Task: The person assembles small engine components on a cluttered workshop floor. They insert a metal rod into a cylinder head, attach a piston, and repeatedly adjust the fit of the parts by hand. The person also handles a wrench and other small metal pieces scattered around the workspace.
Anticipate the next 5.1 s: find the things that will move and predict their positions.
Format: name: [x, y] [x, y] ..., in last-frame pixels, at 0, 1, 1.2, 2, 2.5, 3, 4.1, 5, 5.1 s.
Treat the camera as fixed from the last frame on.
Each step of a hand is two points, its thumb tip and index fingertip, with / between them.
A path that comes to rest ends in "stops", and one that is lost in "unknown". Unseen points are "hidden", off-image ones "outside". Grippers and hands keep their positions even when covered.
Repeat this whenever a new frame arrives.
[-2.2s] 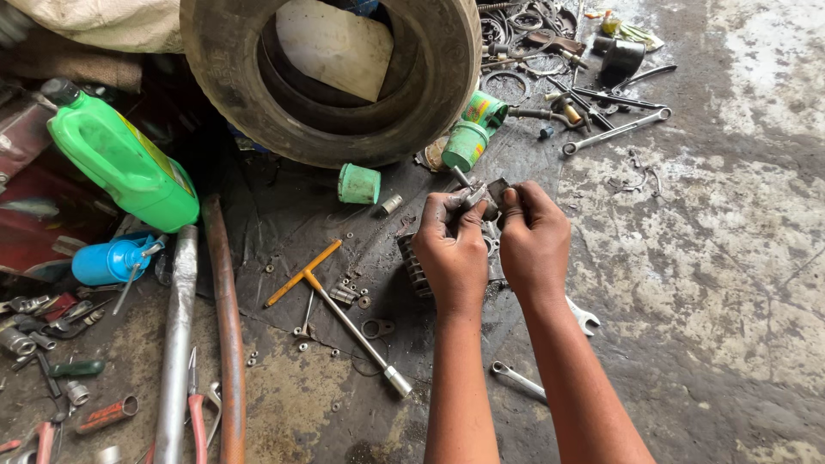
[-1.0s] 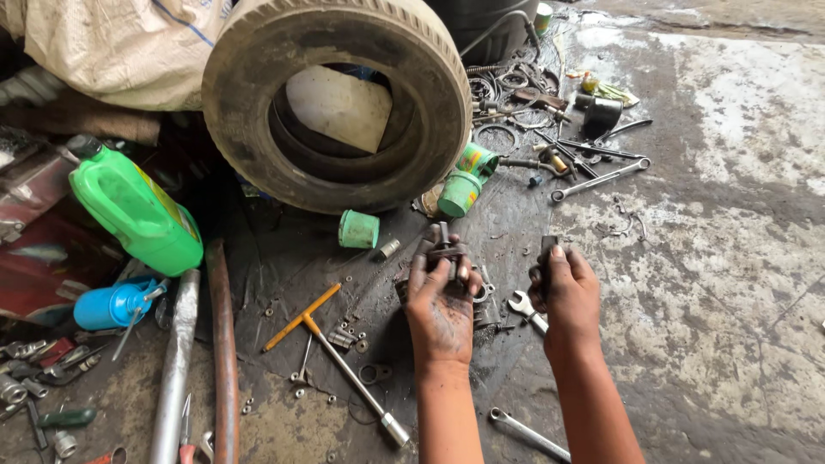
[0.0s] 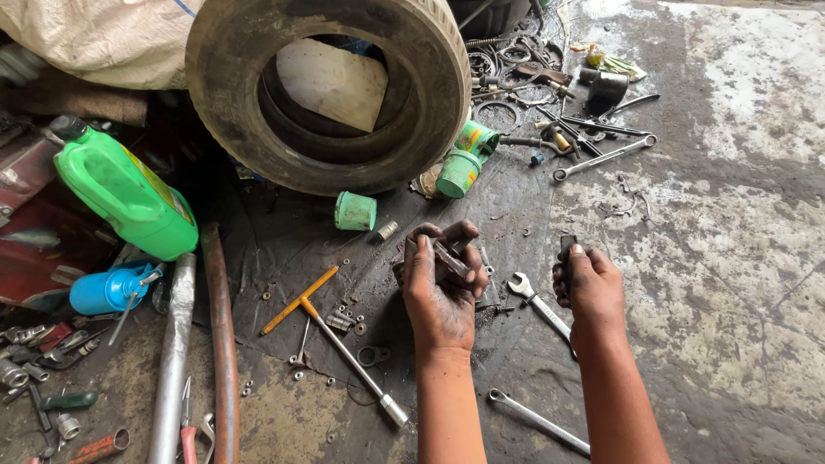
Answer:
small flanged metal engine part with rod: [451, 262] [461, 245] [461, 241] [446, 238] [440, 235] [444, 234] [450, 247] [473, 242] [476, 242]
flat metal scraper blade: [567, 247] [561, 250] [563, 248] hidden hidden hidden [506, 307] stops
left hand: [419, 236]/[438, 234] [449, 252]/[437, 197] [461, 254]/[429, 200] [442, 243]/[428, 218] [439, 234]/[417, 212] [447, 237]/[423, 214] [433, 245]/[439, 230] [437, 243]/[459, 239] [443, 244]/[461, 243]
right hand: [574, 248]/[566, 260] [572, 248]/[558, 258] [574, 249]/[560, 257] [545, 264]/[560, 246] [479, 261]/[478, 237] [477, 256]/[477, 241] [477, 267]/[476, 251] [506, 250]/[510, 241] [510, 250]/[513, 242]

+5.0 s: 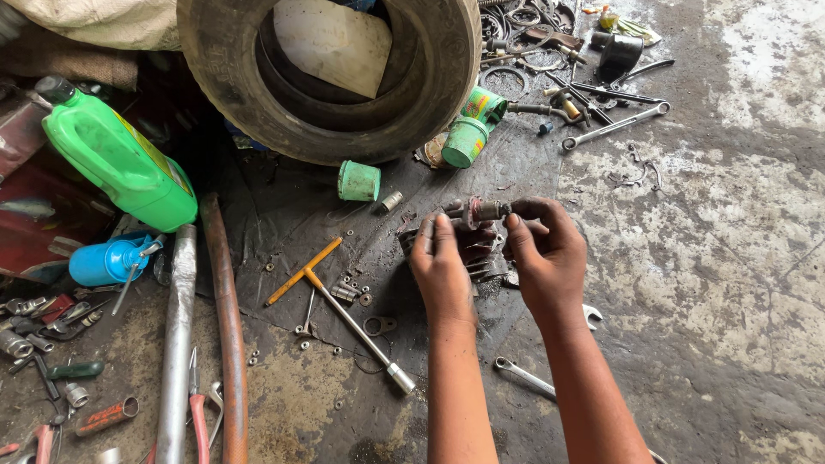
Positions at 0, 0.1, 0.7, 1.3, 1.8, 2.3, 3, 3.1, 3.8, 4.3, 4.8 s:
small flanged metal engine part with rod: [477, 213] [480, 212] [479, 217] [456, 225] [398, 250] [408, 236] [408, 227] [408, 228] [422, 224] [433, 226] [443, 217]
flat metal scraper blade: [511, 278] [511, 278] [511, 278] [524, 281] [531, 283] [550, 234] [438, 241] [430, 240] [440, 239] [447, 234] [454, 224]
left hand: [440, 214]/[462, 210] [446, 215]/[464, 214] [461, 212]/[443, 187] [433, 214]/[446, 188] [361, 238]/[378, 227] [397, 223]/[397, 223] [383, 210]/[406, 204] [381, 211]/[406, 210] [379, 198]/[424, 216] [393, 192]/[427, 213] [407, 196]/[436, 210]
right hand: [511, 221]/[515, 212] [515, 220]/[517, 212] [509, 222]/[501, 211] [484, 241]/[480, 223] [527, 297]/[538, 278] [550, 246]/[558, 234] [439, 248]/[435, 230] [439, 248]/[433, 233] [452, 249]/[447, 234] [468, 244]/[458, 231] [467, 242]/[469, 234]

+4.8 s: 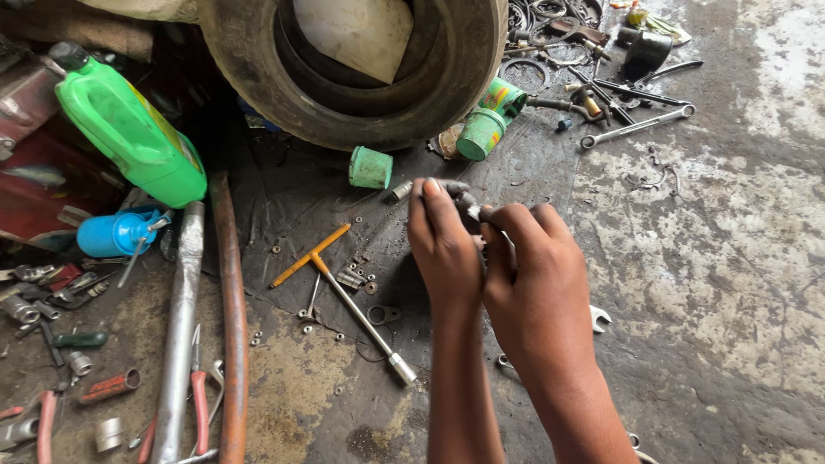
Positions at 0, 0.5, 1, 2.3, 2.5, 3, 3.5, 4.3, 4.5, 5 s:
small flanged metal engine part with rod: [465, 206] [445, 204] [445, 204] [446, 208] [442, 207] [465, 202] hidden hidden hidden [451, 227]
flat metal scraper blade: [478, 214] [463, 206] [462, 210] [482, 211] [466, 214] [482, 207] [496, 204] [516, 201] [521, 200] [543, 228]
left hand: [429, 182]/[458, 199] [394, 183]/[434, 185] [392, 182]/[436, 186] [391, 178]/[438, 185] [392, 179]/[436, 186] [417, 172]/[457, 183] [446, 178]/[459, 200] [481, 157]/[487, 183] [466, 166]/[494, 192] [411, 180]/[441, 194]
right hand: [490, 234]/[492, 226] [475, 230]/[475, 215] [478, 231]/[474, 214] [495, 229]/[499, 205] [482, 231]/[488, 212] [496, 225]/[505, 207] [484, 232]/[489, 221] [517, 215]/[519, 214] [517, 213]/[522, 206] [509, 225]/[515, 228]

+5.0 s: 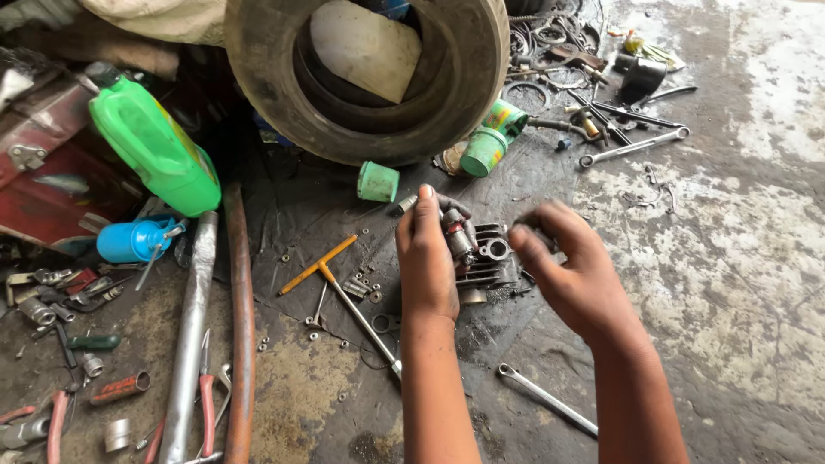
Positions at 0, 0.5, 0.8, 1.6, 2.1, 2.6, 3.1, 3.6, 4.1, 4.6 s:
small flanged metal engine part with rod: [456, 233] [482, 229] [489, 236] [471, 235] [445, 259] [447, 265] [476, 246] [471, 234] [471, 237] [502, 233]
flat metal scraper blade: [541, 236] [527, 255] [539, 243] [500, 220] [464, 243] [468, 247] [552, 237] [504, 219] [492, 234] [524, 242]
left hand: [420, 188]/[447, 203] [462, 181]/[486, 222] [468, 190]/[495, 222] [452, 191]/[480, 214] [427, 225]/[448, 250] [428, 220]/[449, 231] [454, 196]/[480, 216] [443, 192]/[466, 225] [447, 189]/[466, 236] [469, 183]/[495, 198]
right hand: [510, 232]/[516, 236] [488, 230]/[510, 221] [498, 227]/[519, 206] [520, 234]/[512, 221] [474, 249]/[479, 251] [473, 250]/[481, 275] [548, 231]/[544, 231] [499, 229]/[499, 226] [495, 236]/[490, 250] [528, 241]/[513, 251]

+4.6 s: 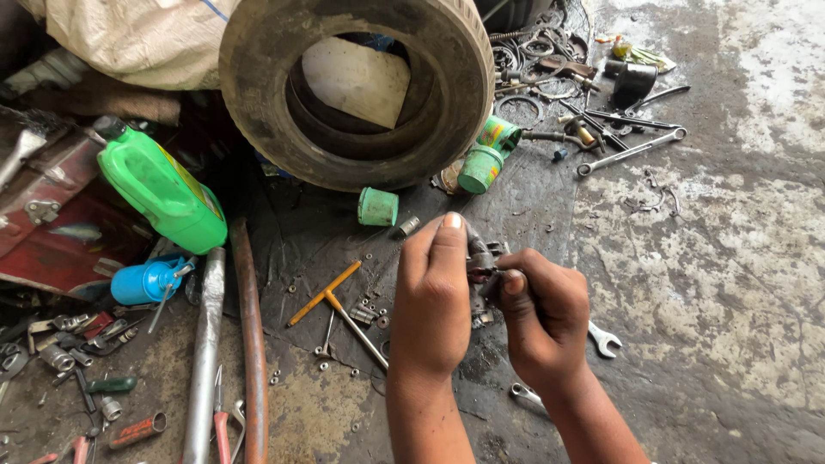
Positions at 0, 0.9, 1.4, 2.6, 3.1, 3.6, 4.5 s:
small flanged metal engine part with rod: [480, 262] [488, 263] [439, 281] [463, 260] [481, 261] [467, 258] [461, 252]
flat metal scraper blade: [492, 277] [515, 260] [445, 260] [489, 263] [546, 226] [559, 342] [559, 342]
left hand: [441, 216]/[470, 227] [450, 212]/[485, 239] [412, 231]/[439, 247] [471, 284]/[469, 246] [483, 274]/[476, 226] [467, 272]/[460, 220] [453, 263]/[455, 233]
right hand: [504, 270]/[492, 278] [526, 255]/[526, 256] [462, 255]/[462, 256] [494, 253]/[496, 259] [559, 226]/[548, 233] [573, 244]/[544, 225] [476, 321]/[470, 259]

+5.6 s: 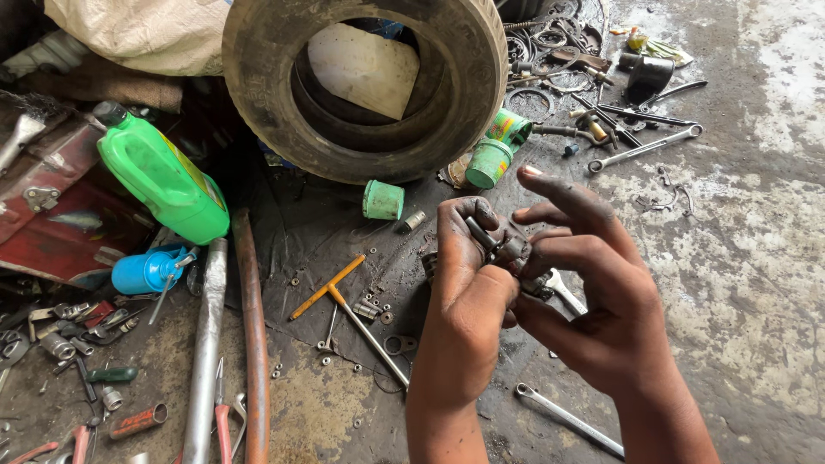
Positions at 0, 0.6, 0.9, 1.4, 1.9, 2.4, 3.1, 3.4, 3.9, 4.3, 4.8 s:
small flanged metal engine part with rod: [507, 250] [519, 249] [518, 244] [538, 231] [552, 221] [499, 209] [515, 223] [519, 222] [500, 219] [525, 204] [496, 223]
left hand: [500, 276]/[499, 223] [502, 274]/[496, 205] [490, 262]/[494, 222] [528, 252]/[523, 218] [546, 231]/[529, 230] [485, 212]/[492, 202] [504, 235]/[496, 229] [511, 236]/[495, 225] [499, 227]/[480, 234] [524, 211]/[509, 208] [502, 224]/[498, 208]
right hand: [509, 305]/[524, 255] [517, 298]/[542, 251] [535, 273]/[541, 224] [552, 246]/[554, 221] [571, 241]/[557, 242] [612, 251]/[593, 240] [520, 246]/[532, 208] [518, 256]/[535, 209] [510, 248]/[516, 208] [530, 232]/[535, 194] [504, 237]/[502, 209]

